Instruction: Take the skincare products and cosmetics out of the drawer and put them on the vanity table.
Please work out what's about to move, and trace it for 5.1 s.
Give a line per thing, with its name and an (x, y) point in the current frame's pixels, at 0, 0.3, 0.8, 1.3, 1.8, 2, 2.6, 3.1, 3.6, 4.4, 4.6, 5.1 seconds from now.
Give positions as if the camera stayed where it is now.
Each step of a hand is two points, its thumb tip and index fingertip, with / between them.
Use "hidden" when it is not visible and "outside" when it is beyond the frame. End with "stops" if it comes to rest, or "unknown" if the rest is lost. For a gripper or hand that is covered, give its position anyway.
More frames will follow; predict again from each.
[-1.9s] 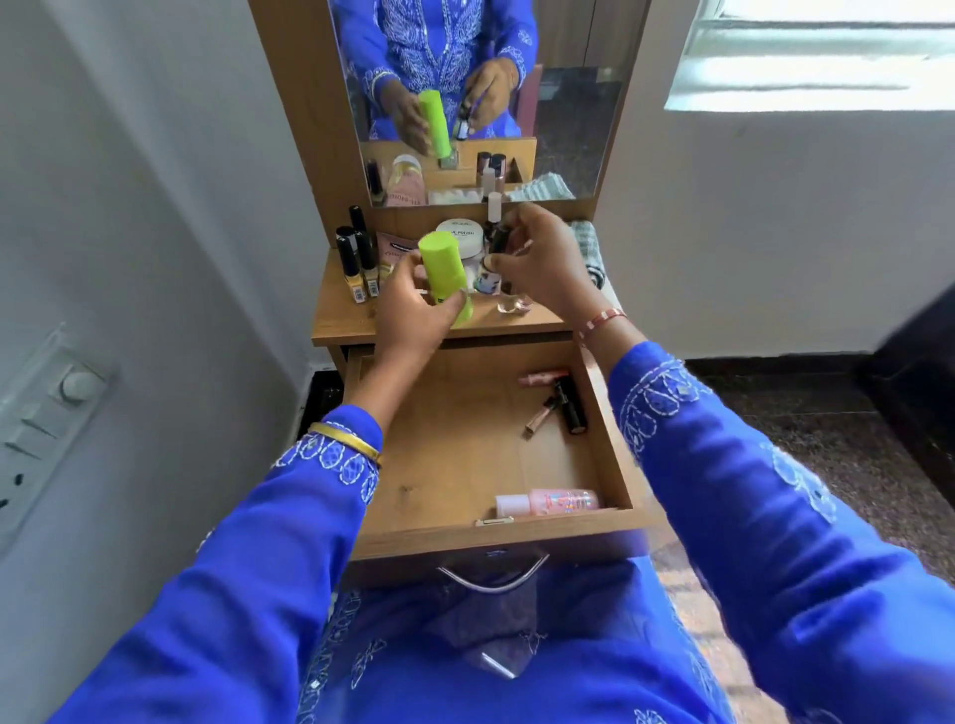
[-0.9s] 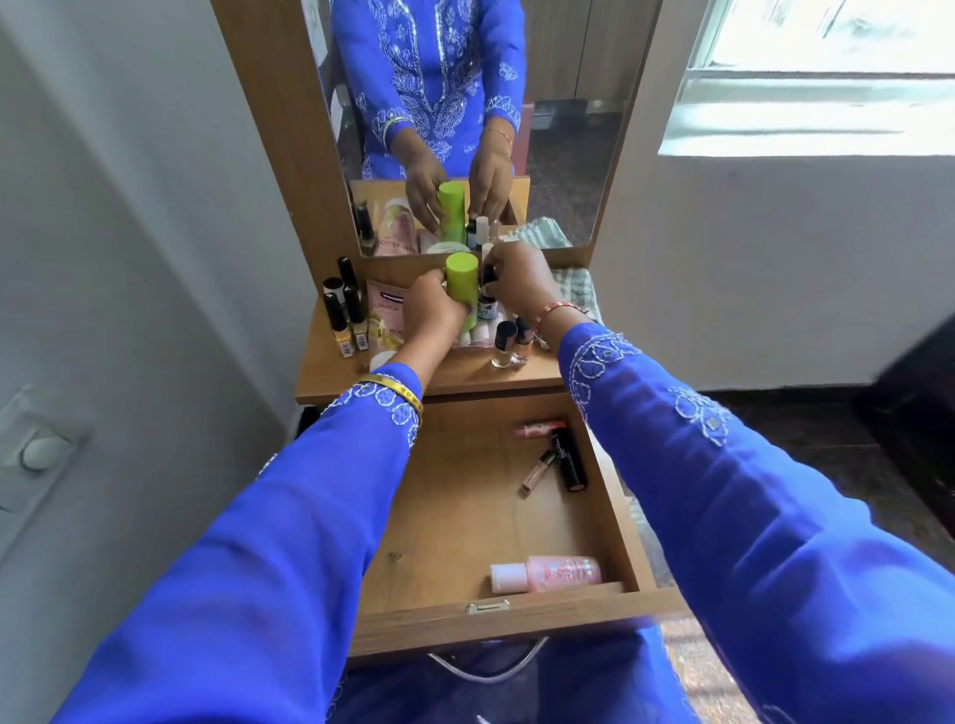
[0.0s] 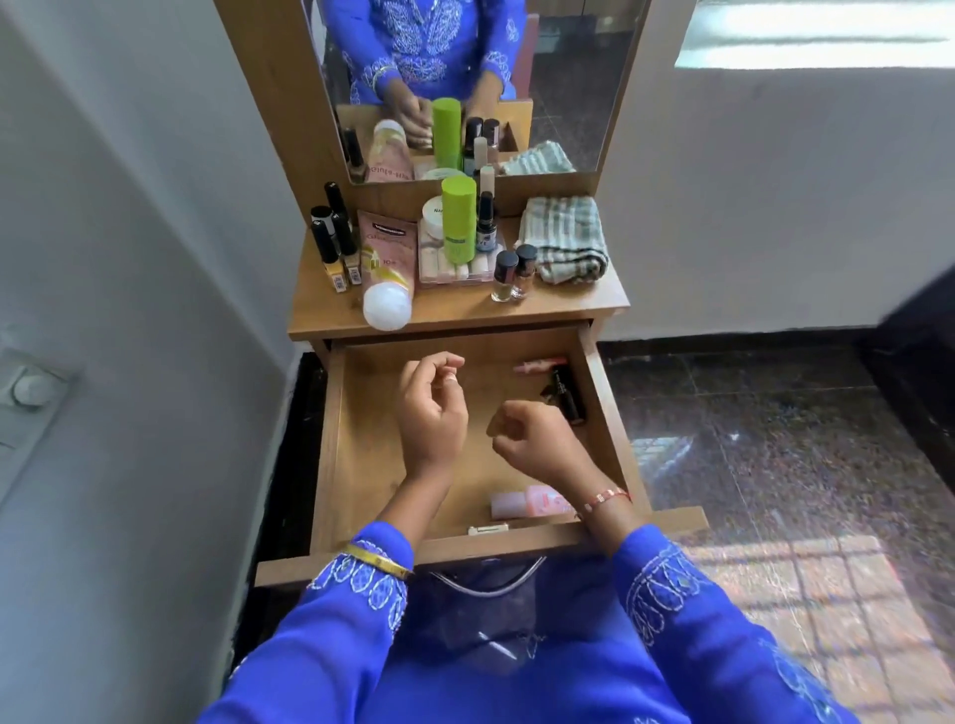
pink bottle with pale cap: (531, 503) (531, 503) (514, 464) (490, 403) (475, 397) (469, 386) (451, 268) (441, 244) (448, 257) (438, 221) (421, 196) (402, 233)
slim beige makeup tube with black cap: (548, 393) (548, 393) (538, 409) (530, 424) (517, 416) (511, 401) (563, 259) (530, 225) (510, 228) (509, 233) stops
left hand: (442, 379)/(458, 363) (449, 394)/(465, 383) (466, 402)/(477, 392) (488, 393)/(497, 413) (472, 389)/(480, 407) (460, 377)/(477, 393) (454, 255)/(451, 260) (439, 230)/(440, 241) (440, 240)/(445, 249) (409, 209)/(411, 210) (354, 226)/(366, 217) (362, 263)/(376, 245)
right hand: (496, 434)/(490, 435) (500, 500)/(488, 482) (500, 425)/(502, 401) (538, 416)/(532, 390) (533, 419)/(530, 407) (514, 406)/(519, 386) (560, 249)/(568, 234) (518, 213)/(534, 211) (524, 214)/(531, 213) (464, 177)/(464, 148) (458, 169)/(455, 150) (411, 258)/(402, 227)

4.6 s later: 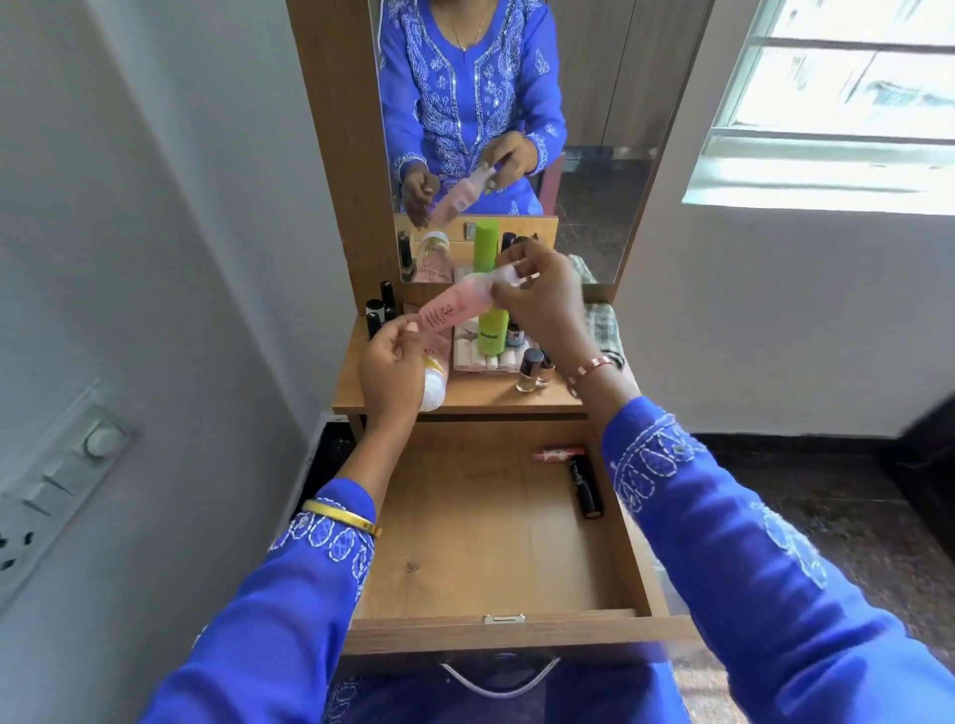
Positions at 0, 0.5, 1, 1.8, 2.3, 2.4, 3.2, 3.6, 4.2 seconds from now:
pink bottle with pale cap: (464, 302) (443, 327) (448, 327) stops
black cosmetic stick: (585, 487) hidden hidden (583, 472) (521, 480) (504, 486) (485, 495) (481, 493) (490, 473)
pink and red lip balm: (560, 455) (560, 455) (560, 455) (560, 455) (560, 455) (560, 455) (530, 495) (533, 479) (538, 470)
left hand: (406, 322)/(415, 314) (407, 352)/(420, 336) (409, 347)/(423, 335) (499, 494)/(516, 486) (496, 489)/(494, 484) (495, 482)/(484, 477) (481, 489)/(472, 481) (477, 479)/(479, 481) (490, 472)/(478, 456)
right hand: (498, 283)/(497, 268) (449, 350)/(444, 323) (466, 358)/(453, 343) (570, 500)/(567, 481) (528, 498)/(532, 480) (518, 499)/(515, 483) (530, 492)/(539, 497) (536, 479)/(519, 471) (532, 475)/(538, 465)

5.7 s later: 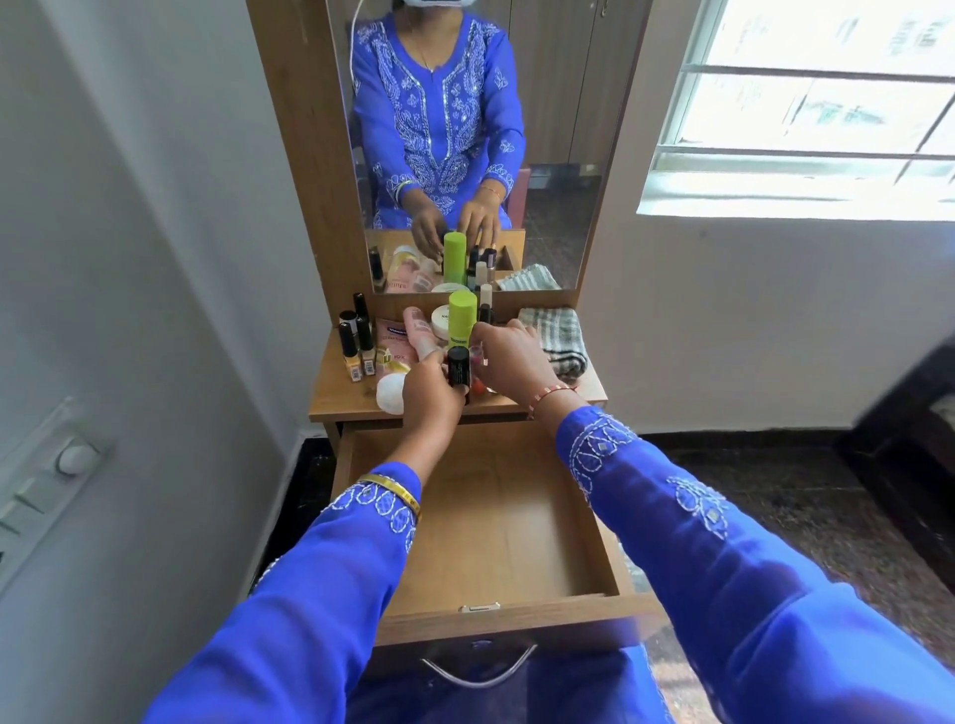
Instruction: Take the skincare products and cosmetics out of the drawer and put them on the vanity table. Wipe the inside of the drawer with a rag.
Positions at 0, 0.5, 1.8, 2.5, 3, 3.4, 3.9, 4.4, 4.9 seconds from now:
checked rag: (557, 339) (557, 339) (559, 342) (566, 321) (560, 399) (546, 457) (496, 505) (529, 481) (431, 472)
left hand: (461, 383)/(455, 360) (467, 381)/(453, 346) (524, 382)/(532, 364) (531, 334)/(536, 331) (559, 394)/(567, 370) (526, 446)/(554, 444) (400, 465)/(421, 462) (335, 485)/(321, 459) (334, 497)/(333, 467)
right hand: (480, 354)/(476, 341) (483, 352)/(481, 337) (575, 343)/(583, 348) (578, 341)/(586, 325) (581, 396)/(581, 380) (561, 439)/(562, 424) (481, 517)/(483, 489) (538, 490)/(533, 476) (422, 501)/(417, 469)

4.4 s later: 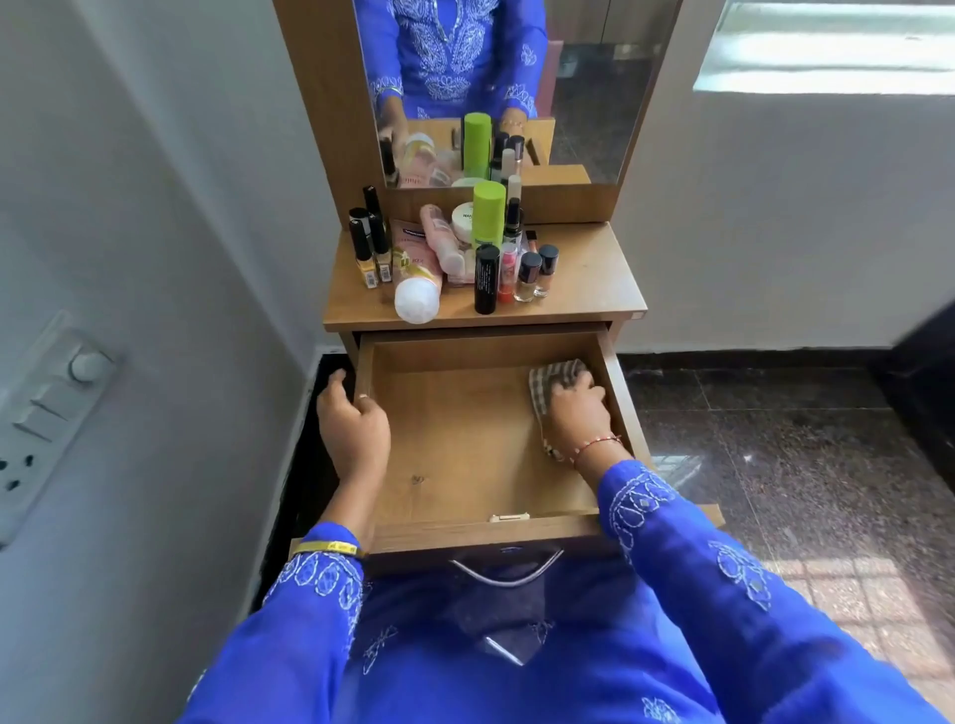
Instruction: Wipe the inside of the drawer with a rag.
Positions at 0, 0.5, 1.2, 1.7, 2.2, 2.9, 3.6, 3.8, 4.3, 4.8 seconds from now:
checked rag: (555, 396) (453, 384) (414, 446) (509, 399) (433, 456) (562, 451) (560, 410) (558, 462) (387, 440) (401, 481)
left hand: (357, 395)/(340, 369) (357, 408)/(353, 378) (358, 410)/(351, 379) (357, 409)/(348, 378) (357, 410)/(349, 380) (355, 410)/(349, 381) (357, 408)/(349, 381) (357, 407)/(348, 382) (362, 411)/(358, 385) (360, 413)/(356, 389)
right hand: (566, 403)/(560, 391) (445, 413)/(439, 382) (390, 454)/(384, 419) (494, 400)/(501, 369) (418, 477)/(442, 429) (542, 460)/(552, 429) (548, 413)/(556, 390) (550, 447)/(548, 420) (396, 444)/(386, 414) (406, 479)/(390, 455)

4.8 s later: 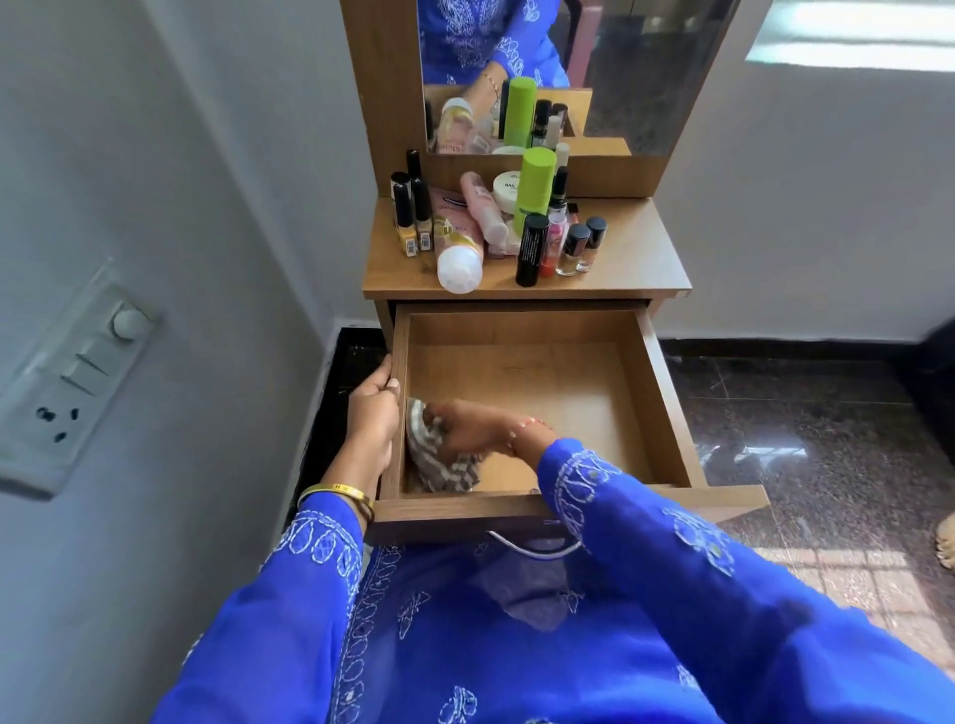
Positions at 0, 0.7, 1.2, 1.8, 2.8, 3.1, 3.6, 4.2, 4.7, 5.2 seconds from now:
checked rag: (437, 451) (461, 457) (469, 474) (603, 349) (587, 393) (610, 470) (597, 336) (440, 361) (436, 414) (587, 368)
left hand: (396, 382)/(391, 358) (393, 379)/(387, 355) (388, 382)/(388, 347) (446, 393)/(468, 381) (434, 390)/(455, 381) (428, 386)/(449, 377) (402, 382)/(377, 355) stops
right hand: (444, 449)/(425, 425) (466, 447)/(439, 449) (484, 465)/(452, 469) (599, 353)/(603, 356) (595, 386)/(600, 385) (623, 452)/(616, 450) (604, 348)/(618, 331) (443, 393)/(431, 359) (431, 429)/(431, 396) (567, 382)/(590, 357)

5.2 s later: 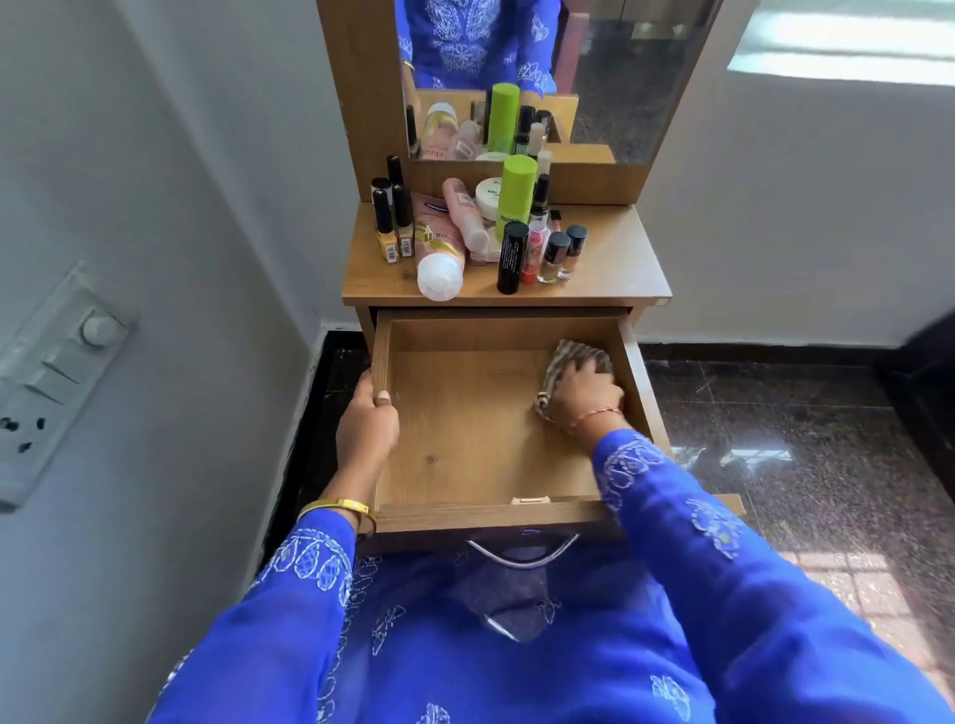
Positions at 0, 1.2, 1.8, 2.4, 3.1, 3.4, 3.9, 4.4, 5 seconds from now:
checked rag: (570, 375) (479, 439) (590, 481) (560, 482) (481, 485) (591, 482) (497, 419) (485, 410) (475, 422)
left hand: (377, 390)/(362, 364) (379, 393)/(369, 365) (376, 392)/(367, 365) (378, 392)/(372, 362) (379, 392)/(368, 364) (380, 391)/(369, 364) (397, 376)/(383, 344) (456, 392)/(457, 397) (469, 409)/(471, 412)
right hand: (550, 388)/(573, 363) (460, 461)/(465, 434) (571, 461)/(581, 463) (531, 471)/(548, 486) (466, 482)/(477, 487) (569, 468)/(576, 464) (513, 389)/(493, 397) (521, 377)/(502, 395) (491, 415)/(485, 390)

